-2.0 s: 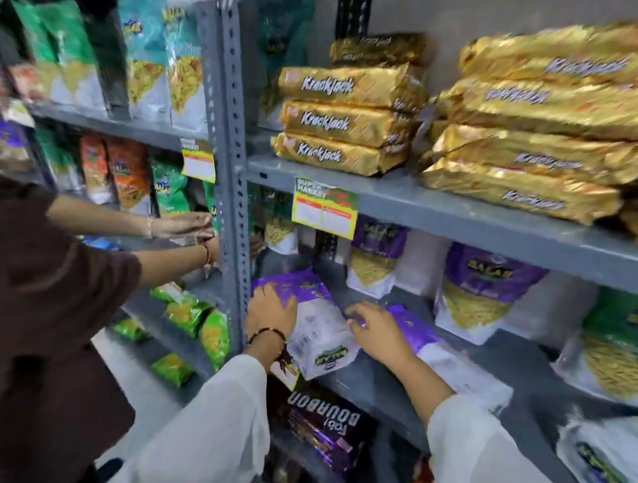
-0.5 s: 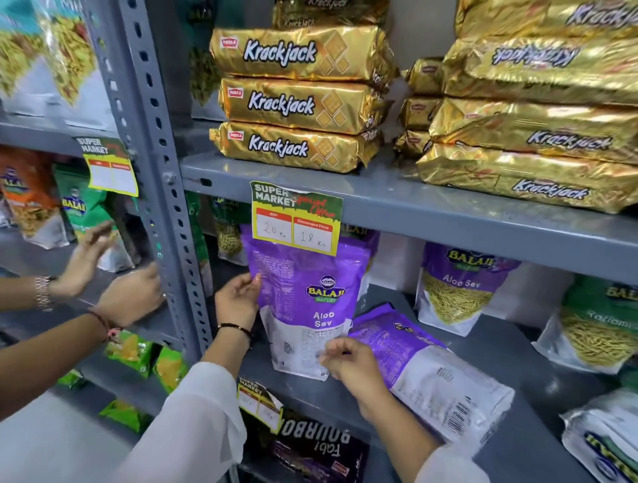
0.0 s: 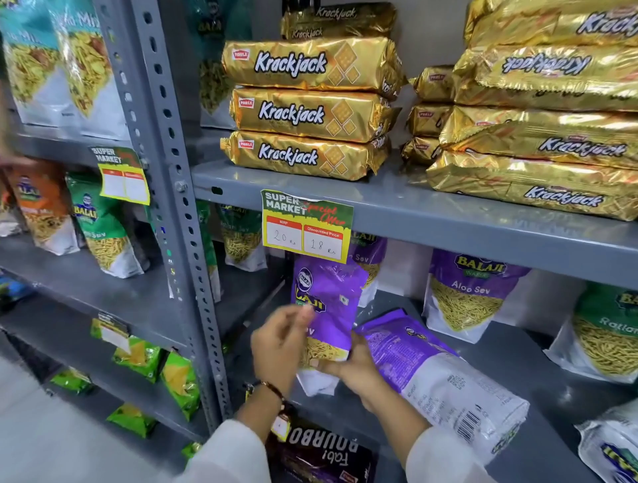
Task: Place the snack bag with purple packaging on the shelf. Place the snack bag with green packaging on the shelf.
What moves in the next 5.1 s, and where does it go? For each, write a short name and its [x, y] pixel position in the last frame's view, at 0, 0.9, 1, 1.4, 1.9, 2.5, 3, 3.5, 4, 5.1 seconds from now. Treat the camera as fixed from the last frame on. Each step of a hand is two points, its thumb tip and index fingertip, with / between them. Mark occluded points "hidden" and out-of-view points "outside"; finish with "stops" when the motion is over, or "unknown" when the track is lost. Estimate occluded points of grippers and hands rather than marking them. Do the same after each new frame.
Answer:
purple Balaji Aloo Sev bag: [323, 319] [298, 305] [286, 309] stops
purple Balaji Aloo Sev bag: [439, 380] [439, 380] [439, 380] [453, 378] [491, 349] [515, 343] [482, 348] [473, 345] [464, 338] [464, 338]
green Balaji Ratlami Sev bag: [613, 446] [613, 446] [613, 446] [613, 446] [613, 446] [613, 446] [613, 446] [613, 446] outside outside
left hand: [306, 309]/[309, 310] [329, 342]/[341, 348] [368, 358]/[375, 366] [397, 358]/[393, 362] [421, 320]/[424, 317] [546, 400]/[513, 366] [428, 299]/[432, 299] [427, 304]/[413, 302] [637, 393]/[608, 400] [581, 437]/[589, 423]
right hand: [306, 365]/[326, 329] [458, 338]/[459, 354] [476, 359]/[477, 370] [497, 380]/[490, 392] [517, 392]/[521, 395] [473, 424]/[491, 367] [504, 382]/[496, 383] [526, 384]/[529, 367] outside outside

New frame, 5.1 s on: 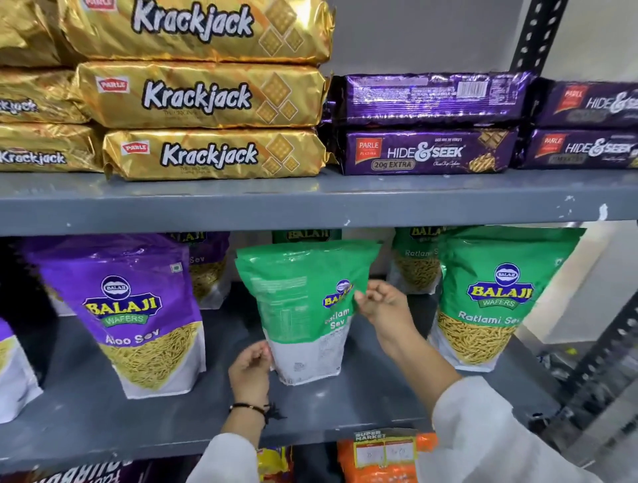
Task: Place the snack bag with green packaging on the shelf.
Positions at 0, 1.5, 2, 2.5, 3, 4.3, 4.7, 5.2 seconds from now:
green Balaji Ratlami Sev bag: [496, 296] [496, 296] [496, 296] [486, 297] [469, 291] [477, 301] [492, 300] [492, 300]
left hand: [269, 356]/[270, 343] [266, 345]/[273, 331] [373, 341]/[383, 328] [450, 357]/[435, 312] [454, 357]/[439, 311] [442, 369]/[421, 321] [316, 378]/[328, 353] [288, 383]/[287, 337]
right hand: [354, 296]/[354, 289] [335, 322]/[338, 298] [467, 318]/[473, 312] [504, 350]/[506, 321] [482, 337]/[481, 311] [504, 351]/[514, 330] [415, 354]/[423, 338] [348, 334]/[341, 324]

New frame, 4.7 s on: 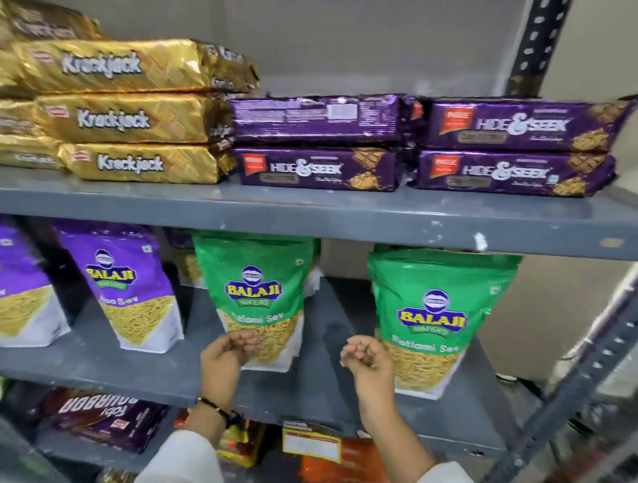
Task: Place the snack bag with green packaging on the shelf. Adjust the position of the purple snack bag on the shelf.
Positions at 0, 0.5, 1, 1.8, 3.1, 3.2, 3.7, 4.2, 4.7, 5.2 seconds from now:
purple Balaji Aloo Sev bag: [122, 286] [122, 286] [122, 286] [122, 286] [125, 281] [123, 281] [116, 292] [111, 290] stops
green Balaji Ratlami Sev bag: [256, 299] [252, 296] [263, 303] [261, 304] [232, 302] stops
left hand: [244, 359]/[254, 340] [221, 359]/[233, 320] [222, 368]/[236, 321] [217, 370]/[232, 325] [79, 334]/[107, 293] [89, 333]/[120, 296] [86, 348]/[115, 307] stops
right hand: [343, 358]/[347, 343] [289, 328]/[288, 318] [296, 338]/[295, 329] [291, 341]/[288, 330] [159, 309]/[158, 300] [159, 308]/[154, 303] [154, 320]/[153, 314] [151, 318]/[147, 313] [155, 318]/[151, 312] [155, 321]/[151, 316]

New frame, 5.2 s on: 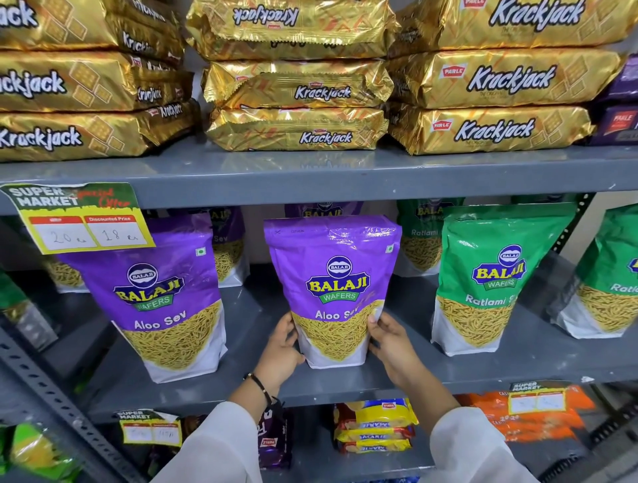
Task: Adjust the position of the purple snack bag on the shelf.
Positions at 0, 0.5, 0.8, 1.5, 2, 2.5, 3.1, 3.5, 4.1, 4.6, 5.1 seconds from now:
purple Balaji Aloo Sev bag: [158, 299] [158, 299] [158, 299] [184, 299] [183, 301] [175, 298] [168, 299] [158, 300] stops
left hand: [301, 359]/[301, 311] [286, 359]/[288, 313] [207, 353]/[215, 340] [110, 326]/[130, 314] [114, 331]/[128, 323] [114, 328]/[128, 315] [116, 330]/[130, 317] [107, 343]/[103, 332] [301, 364]/[290, 315] [305, 359]/[299, 311] [306, 360]/[299, 307]
right hand: [367, 317]/[360, 312] [384, 326]/[383, 322] [313, 354]/[310, 353] [215, 328]/[204, 324] [216, 334]/[203, 328] [212, 333]/[202, 326] [212, 335]/[202, 326] [221, 337]/[219, 323] [368, 352]/[387, 316] [362, 352]/[369, 315] [359, 351]/[368, 316]

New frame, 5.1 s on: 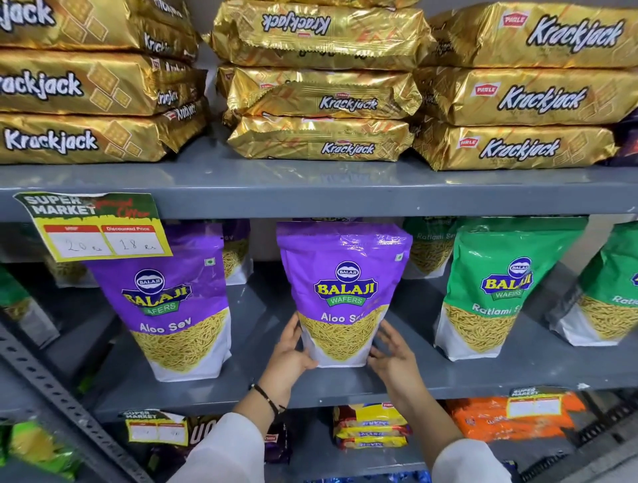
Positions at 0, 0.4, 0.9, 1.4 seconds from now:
left hand: [314, 365]/[306, 310] [278, 370]/[277, 333] [117, 334]/[133, 317] [123, 329]/[139, 315]
right hand: [365, 356]/[374, 321] [368, 364]/[372, 352] [222, 341]/[224, 317] [218, 338]/[209, 318]

